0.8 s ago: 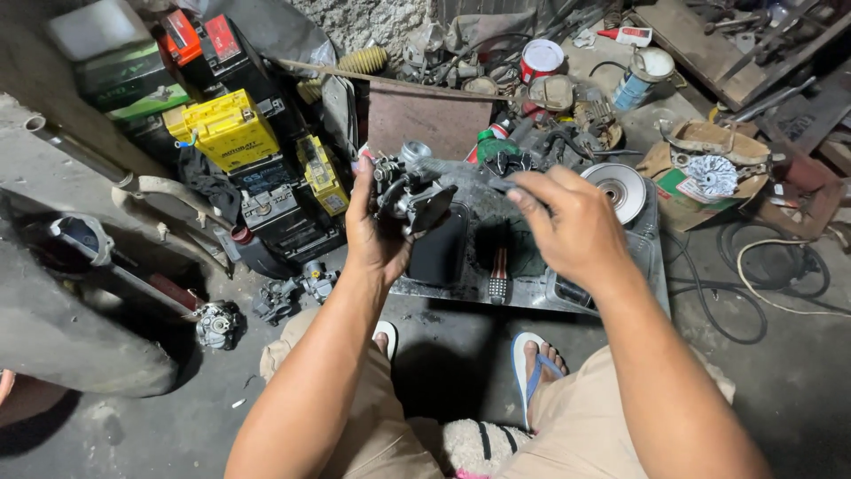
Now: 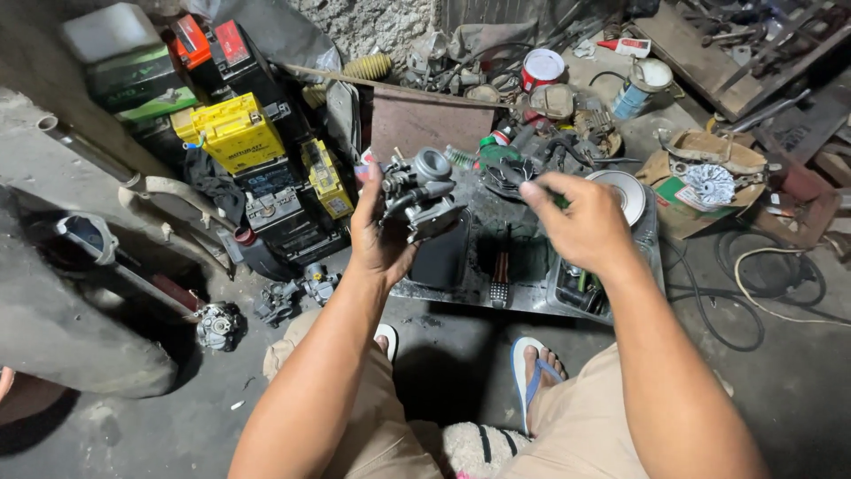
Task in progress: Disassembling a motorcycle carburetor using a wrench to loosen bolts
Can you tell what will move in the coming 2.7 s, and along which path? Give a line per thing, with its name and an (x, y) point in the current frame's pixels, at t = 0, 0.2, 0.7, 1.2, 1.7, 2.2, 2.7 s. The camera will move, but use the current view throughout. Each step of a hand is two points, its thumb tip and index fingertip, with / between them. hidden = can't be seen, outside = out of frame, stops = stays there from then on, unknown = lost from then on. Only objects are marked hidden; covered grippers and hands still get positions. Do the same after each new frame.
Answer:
grey metal carburetor: (418, 194) (427, 199) (441, 213) (413, 183) (447, 197) (458, 198) (430, 179)
grimy toothbrush: (495, 173) (492, 175) (487, 178) (501, 172) (503, 176) (533, 191) (525, 159)
left hand: (376, 159)/(425, 166) (385, 164)/(433, 170) (418, 178)/(444, 185) (446, 202)/(384, 157) (480, 225)/(438, 160) (471, 232)/(479, 181) (446, 212)/(404, 158)
right hand: (526, 190)/(524, 195) (516, 196)/(513, 208) (512, 190)/(511, 205) (525, 192)/(548, 187) (524, 207)/(538, 205) (547, 207)/(555, 204) (544, 182)/(541, 179)

